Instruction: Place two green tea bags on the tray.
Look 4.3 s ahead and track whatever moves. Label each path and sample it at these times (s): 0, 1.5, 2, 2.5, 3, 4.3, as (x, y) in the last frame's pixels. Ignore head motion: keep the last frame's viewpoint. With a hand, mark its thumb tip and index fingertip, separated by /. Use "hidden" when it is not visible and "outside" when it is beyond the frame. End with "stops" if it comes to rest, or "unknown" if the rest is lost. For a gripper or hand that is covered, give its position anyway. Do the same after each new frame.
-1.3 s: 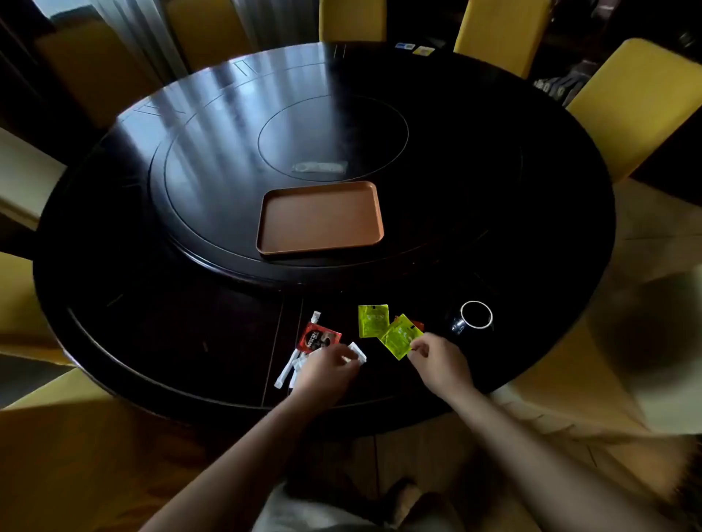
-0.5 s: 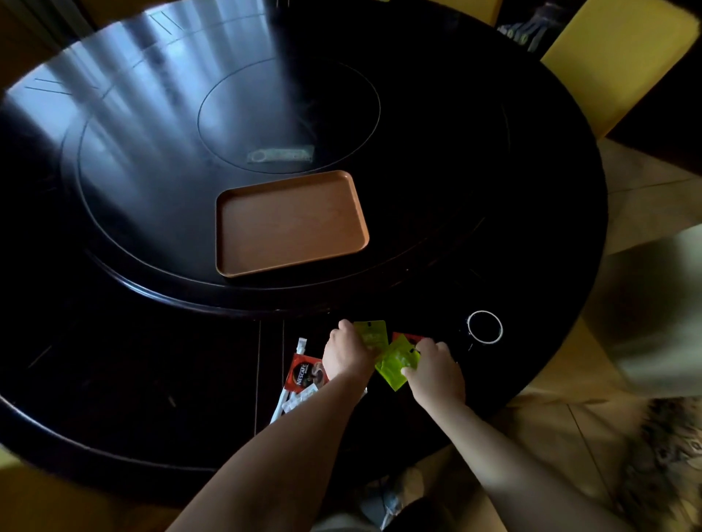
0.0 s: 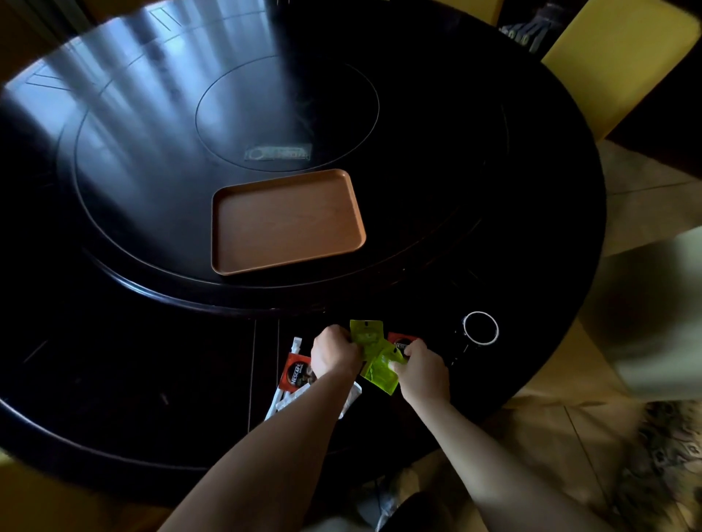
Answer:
green tea bag: (367, 336) (241, 232) (246, 222) (243, 224) (239, 211) (234, 203)
green tea bag: (384, 367) (292, 241) (284, 223) (282, 217) (273, 208) (265, 198)
left hand: (350, 349)/(355, 345) (233, 249)/(230, 241) (249, 247)/(252, 231) (246, 251)/(248, 233) (249, 240)/(247, 228) (242, 235)/(240, 219)
right hand: (394, 361)/(407, 356) (292, 233)/(287, 221) (295, 223)/(288, 208) (288, 229)/(285, 212) (279, 218)/(274, 203) (271, 212)/(271, 199)

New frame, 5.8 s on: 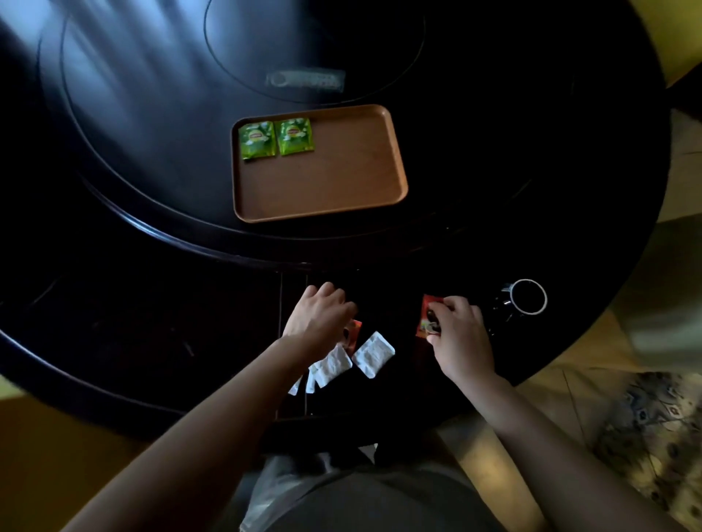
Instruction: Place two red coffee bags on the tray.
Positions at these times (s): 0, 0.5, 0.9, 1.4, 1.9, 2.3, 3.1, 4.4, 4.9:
red coffee bag: (351, 333) (342, 303) (322, 283) (280, 219) (266, 192) (271, 196) (278, 187) (263, 178) (258, 174)
red coffee bag: (431, 316) (433, 322) (401, 285) (341, 203) (321, 169) (309, 180) (312, 177) (301, 169) (294, 165)
left hand: (350, 329)/(355, 306) (346, 298)/(340, 297) (313, 282)/(307, 277) (259, 223)/(247, 203) (250, 187)/(240, 161) (252, 182)/(257, 162) (275, 200)/(281, 186) (266, 211)/(269, 184) (264, 210)/(266, 181)
right hand: (432, 341)/(434, 304) (431, 318)/(436, 303) (405, 274)/(409, 253) (359, 203)/(366, 203) (338, 159)/(335, 159) (308, 162)/(305, 151) (322, 182)/(334, 174) (313, 186)/(313, 170) (304, 184)/(307, 164)

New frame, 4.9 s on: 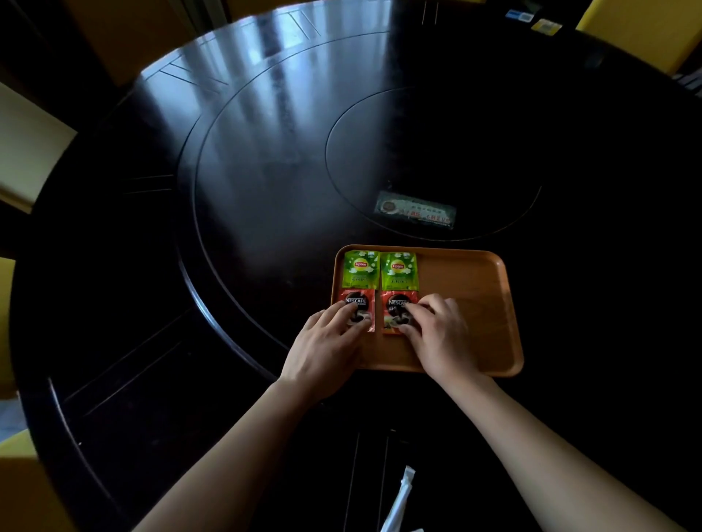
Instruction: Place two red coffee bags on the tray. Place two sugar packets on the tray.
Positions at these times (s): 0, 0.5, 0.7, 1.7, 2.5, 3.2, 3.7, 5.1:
brown and white sugar packet: outside outside outside outside outside (411, 520) (386, 466) (370, 350)
brown and white sugar packet: outside outside outside outside outside outside (467, 449) (413, 344)
left hand: (358, 353)/(365, 320) (360, 356)/(368, 322) (361, 353)/(368, 319) (372, 503)/(376, 484) outside (402, 512)/(408, 512) (374, 457)/(382, 458) (364, 362)/(364, 353)
right hand: (404, 329)/(410, 306) (403, 328)/(412, 307) (405, 326)/(413, 306) (444, 464)/(440, 449) outside outside/(487, 523) (494, 463)/(491, 461) (411, 338)/(408, 321)

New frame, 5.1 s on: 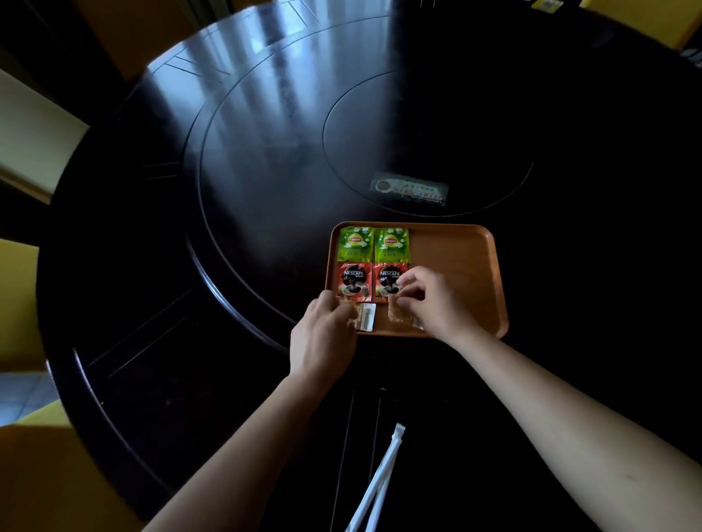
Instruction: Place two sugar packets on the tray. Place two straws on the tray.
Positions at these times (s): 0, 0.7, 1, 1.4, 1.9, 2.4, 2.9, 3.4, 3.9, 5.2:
brown and white sugar packet: (403, 312) (397, 318) (390, 318) (392, 318) stops
white wrapped straw: (376, 479) (376, 479) (376, 479) (376, 479) (376, 479) (354, 460) (355, 449) (386, 354) (411, 280) (424, 275)
white wrapped straw: (381, 497) (381, 497) (381, 497) (381, 497) (381, 497) (384, 483) (396, 475) (450, 354) (465, 282) (453, 279)
left hand: (355, 326)/(355, 318) (359, 345)/(361, 325) (355, 350)/(362, 327) (353, 350)/(359, 326) (379, 492)/(361, 477) (342, 486)/(339, 494) (352, 470)/(351, 474) (387, 374)/(386, 378) (409, 298)/(414, 305) (433, 295)/(428, 291)
right hand: (399, 305)/(397, 288) (413, 335)/(403, 325) (408, 331)/(400, 318) (410, 330)/(406, 320) (413, 475)/(417, 471) (373, 480)/(402, 491) (399, 467)/(401, 480) (457, 352)/(457, 361) (470, 275)/(468, 282) (449, 277)/(458, 272)

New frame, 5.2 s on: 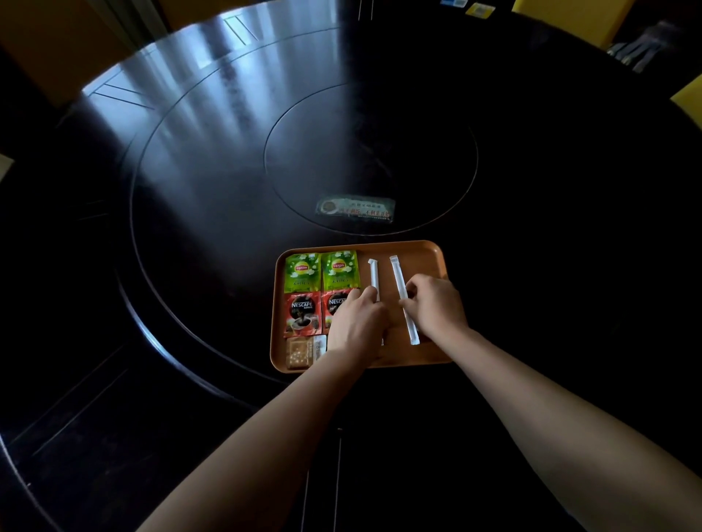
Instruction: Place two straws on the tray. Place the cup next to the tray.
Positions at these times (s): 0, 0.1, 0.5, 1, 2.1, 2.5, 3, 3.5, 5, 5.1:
white wrapped straw: (376, 297) (376, 297) (375, 147) stops
white wrapped straw: (405, 299) (404, 299) (397, 145) stops
brown tray: (363, 305) (363, 305) (363, 305) (364, 306) (363, 210) (363, 183) (363, 170) (364, 167) (360, 148) (360, 148)
left hand: (384, 320)/(379, 315) (384, 321)/(378, 315) (310, 314)/(305, 307) (275, 318)/(282, 318) (283, 218)/(289, 221) (289, 190)/(293, 194) (293, 175)/(295, 182) (319, 213)/(300, 171) (353, 269)/(349, 249) (369, 308)/(369, 287)
right hand: (400, 298)/(409, 292) (401, 298)/(409, 292) (438, 292)/(444, 289) (451, 296)/(460, 291) (441, 200)/(443, 206) (433, 171)/(436, 175) (430, 160)/(433, 164) (413, 201)/(429, 186) (435, 229)/(441, 225) (451, 267)/(455, 262)

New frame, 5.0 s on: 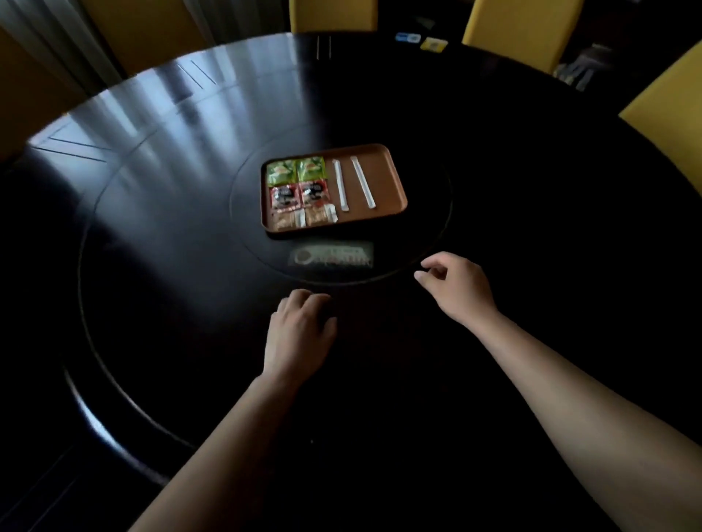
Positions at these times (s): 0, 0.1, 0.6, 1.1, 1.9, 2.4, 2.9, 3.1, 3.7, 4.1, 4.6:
black cup with white inside: hidden hidden outside outside (508, 340) (456, 227) (442, 187) (449, 188) (451, 186) (427, 165) (423, 160)
left hand: (336, 328)/(329, 305) (358, 373)/(356, 348) (441, 431)/(433, 389) (445, 442)/(436, 391) (406, 382)/(399, 346) (377, 289)/(359, 262) stops
right hand: (420, 276)/(424, 269) (443, 320)/(445, 313) outside outside (529, 385)/(514, 387) (466, 258)/(459, 257) (450, 217)/(445, 215) (458, 224)/(443, 220) (449, 205)/(463, 223) (430, 181)/(440, 195) (421, 178)/(431, 191)

